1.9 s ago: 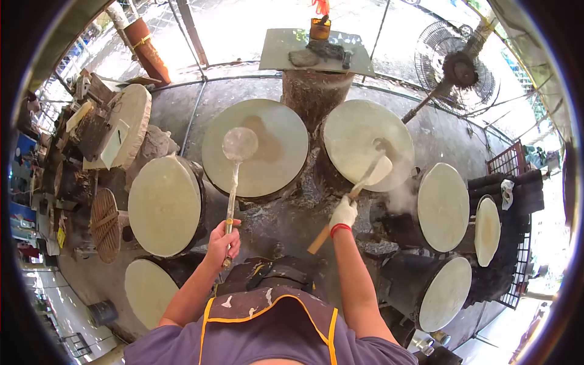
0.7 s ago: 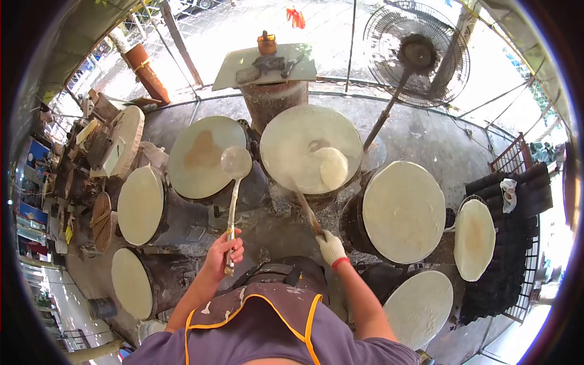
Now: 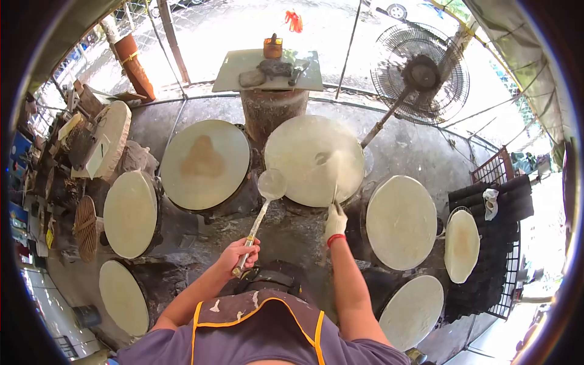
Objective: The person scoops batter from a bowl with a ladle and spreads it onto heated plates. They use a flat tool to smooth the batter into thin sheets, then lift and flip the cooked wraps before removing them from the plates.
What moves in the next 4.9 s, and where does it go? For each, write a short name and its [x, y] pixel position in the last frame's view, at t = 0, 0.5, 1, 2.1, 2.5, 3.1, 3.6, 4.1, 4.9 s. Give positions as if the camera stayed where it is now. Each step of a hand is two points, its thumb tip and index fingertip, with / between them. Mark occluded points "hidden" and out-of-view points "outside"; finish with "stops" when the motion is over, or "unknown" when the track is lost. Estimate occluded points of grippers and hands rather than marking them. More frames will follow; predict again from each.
long-handled metal ladle: [261, 215] [284, 225] [283, 197] [193, 171] [206, 154] [179, 143] [161, 149] [153, 165] [122, 190]
long flat spreading blade: [334, 203] [355, 194] [341, 206] [320, 191] [232, 179] [211, 163] [224, 166] [195, 161] [204, 155]
left hand: [253, 246]/[257, 243] [275, 252]/[279, 251] [287, 226]/[284, 223] [196, 209]/[200, 204] [202, 178]/[201, 174] [168, 171]/[169, 160] [147, 179]/[151, 164] [139, 196]/[142, 182] [136, 210]/[136, 207]
right hand: [333, 207]/[335, 202] [354, 198]/[353, 195] [348, 220]/[343, 216] [318, 201]/[321, 194] [232, 194]/[239, 186] [211, 169]/[216, 167] [218, 171]/[223, 167] [198, 165]/[201, 163] [210, 155]/[212, 157]

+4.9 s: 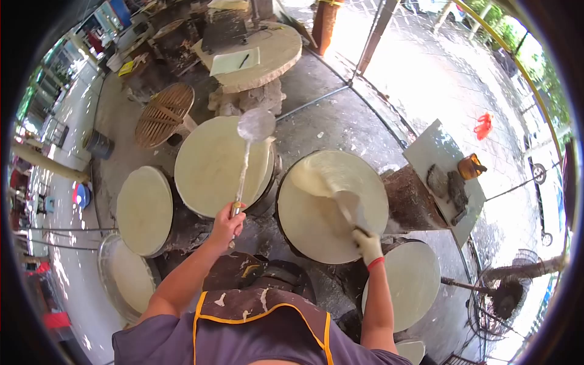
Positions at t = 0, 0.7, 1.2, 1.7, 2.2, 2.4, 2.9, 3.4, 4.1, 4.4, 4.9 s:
long-handled metal ladle: [244, 172] [214, 227] [213, 245] [184, 234] [160, 233] [164, 239] [198, 263] [256, 292] [237, 268] [235, 264] [256, 271]
long flat spreading blade: [349, 219] [332, 239] [364, 228] [272, 263] [280, 261] [276, 259] [316, 278] [329, 280] [353, 275] [352, 268] [361, 239]
left hand: [243, 214]/[244, 206] [227, 260]/[226, 253] [224, 279]/[223, 271] [180, 263]/[186, 256] [154, 260]/[159, 256] [158, 265]/[162, 261] [193, 290]/[197, 286] [246, 321]/[249, 315] [227, 298]/[231, 292] [226, 293]/[230, 287] [248, 301]/[251, 295]
right hand: [356, 230]/[354, 226] [357, 251]/[351, 252] [368, 236]/[366, 241] [273, 269]/[271, 264] [273, 261]/[280, 260] [271, 268]/[274, 263] [308, 287]/[310, 284] [329, 296]/[330, 291] [347, 275]/[352, 268] [342, 272]/[348, 266] [364, 251]/[364, 244]

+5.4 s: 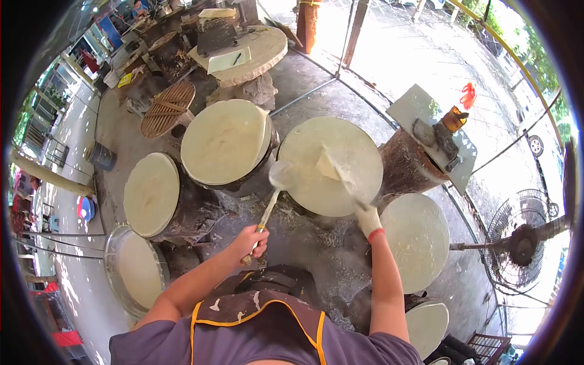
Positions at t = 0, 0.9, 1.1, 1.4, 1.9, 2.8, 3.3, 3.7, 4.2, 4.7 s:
long-handled metal ladle: [269, 208] [256, 223] [193, 231] [132, 234] [98, 247] [114, 217] [121, 203] [111, 222] [107, 238] [108, 239]
long flat spreading blade: [351, 192] [340, 243] [349, 245] [234, 193] [155, 162] [229, 114] [258, 133] [165, 91] [121, 85] [152, 129]
thin round cooked wrap: [151, 194] [151, 194] [151, 194] [151, 194] [151, 194] [201, 146] [224, 143] [175, 130] [157, 117] [163, 111]
left hand: [269, 232]/[265, 236] [252, 242]/[255, 245] [195, 254]/[199, 254] [140, 249]/[141, 247] [104, 257]/[104, 256] [117, 229]/[119, 226] [122, 217]/[126, 213] [115, 234]/[117, 231] [111, 244]/[114, 242] [112, 244]/[115, 243]
right hand: [358, 209]/[355, 203] [340, 238]/[338, 237] [351, 228]/[349, 229] [228, 211]/[232, 210] [155, 171]/[163, 167] [221, 127]/[227, 130] [248, 134]/[255, 134] [161, 109]/[169, 105] [129, 89]/[133, 83] [160, 123]/[160, 120]

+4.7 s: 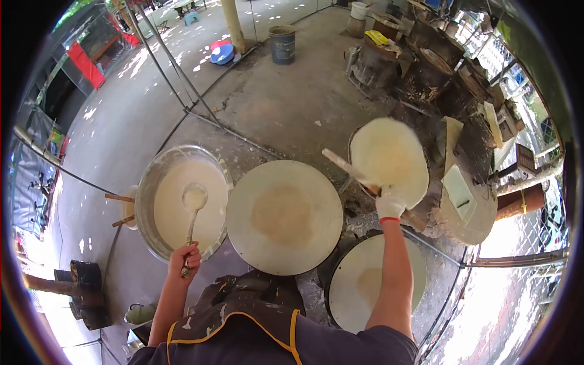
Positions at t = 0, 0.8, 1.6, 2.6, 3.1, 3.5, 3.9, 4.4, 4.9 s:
long-handled metal ladle: [191, 226] [156, 238] [109, 167] [195, 311] [376, 353] [392, 307] [402, 277] [398, 262] [378, 252]
long flat spreading blade: [367, 181] [192, 232] [139, 191] [254, 315] [347, 351] [365, 343] [370, 335] [385, 308] [385, 322]
left hand: [191, 245]/[195, 242] [160, 251]/[160, 255] [112, 191]/[111, 197] [195, 322]/[190, 324] outside/[340, 361] [366, 314]/[368, 308] [374, 277]/[379, 272] [364, 257]/[377, 251] [334, 241]/[355, 240]
right hand: [380, 194]/[384, 190] [199, 238]/[206, 232] [137, 188]/[139, 185] [258, 325]/[260, 311] outside/[347, 360] [353, 348]/[359, 346] [363, 334]/[367, 331] [379, 315]/[380, 309] [378, 322]/[383, 318]

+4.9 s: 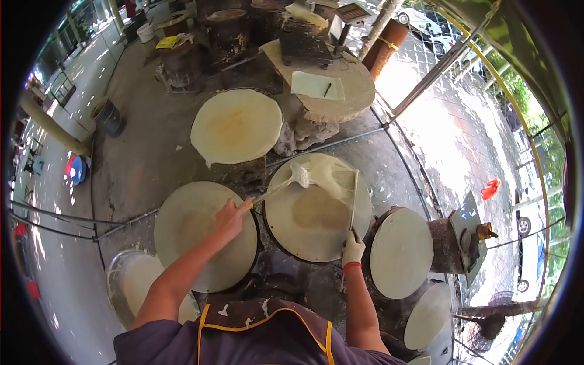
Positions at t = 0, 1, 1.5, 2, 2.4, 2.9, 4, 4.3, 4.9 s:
long-handled metal ladle: [276, 189] [244, 224] [281, 254] [293, 272] [284, 275] [188, 265] [224, 317] [281, 325] [295, 312]
long flat spreading blade: [352, 224] [343, 222] [362, 203] [342, 229] [338, 252] [285, 267] [337, 271] [352, 263] [365, 247]
left hand: [238, 215]/[250, 200] [257, 261]/[254, 257] [282, 296]/[274, 289] [292, 314]/[284, 306] [275, 309]/[268, 300] [199, 310]/[199, 302] [236, 346]/[235, 339] [287, 352]/[287, 344] [296, 342]/[295, 335]
right hand: [346, 230]/[348, 223] [352, 220]/[348, 221] [366, 206]/[361, 204] [352, 229]/[346, 228] [355, 263]/[349, 260] [278, 275]/[281, 269] [332, 283]/[332, 281] [352, 272]/[353, 271] [364, 253]/[366, 243]

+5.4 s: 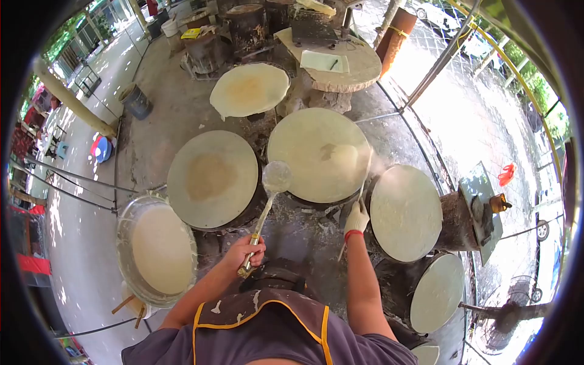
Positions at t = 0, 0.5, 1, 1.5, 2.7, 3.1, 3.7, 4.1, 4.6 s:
long-handled metal ladle: [265, 214] [282, 221] [298, 191] [287, 197] [184, 164] [170, 171] [154, 190] [140, 204] [140, 241]
long flat spreading blade: [360, 196] [347, 183] [345, 208] [333, 201] [234, 195] [215, 177] [229, 172] [205, 170] [206, 189]
left hand: [261, 246]/[261, 242] [278, 248]/[278, 246] [303, 218]/[298, 217] [288, 223]/[285, 224] [177, 188]/[177, 179] [158, 199]/[160, 182] [145, 220]/[146, 206] [149, 229]/[147, 222] [156, 257]/[154, 253]
right hand: [354, 201]/[355, 196] [353, 192]/[350, 188] [344, 221]/[340, 223] [340, 210]/[339, 205] [232, 197]/[239, 192] [217, 187]/[221, 184] [230, 179]/[233, 174] [212, 177]/[215, 176] [218, 184]/[220, 184]

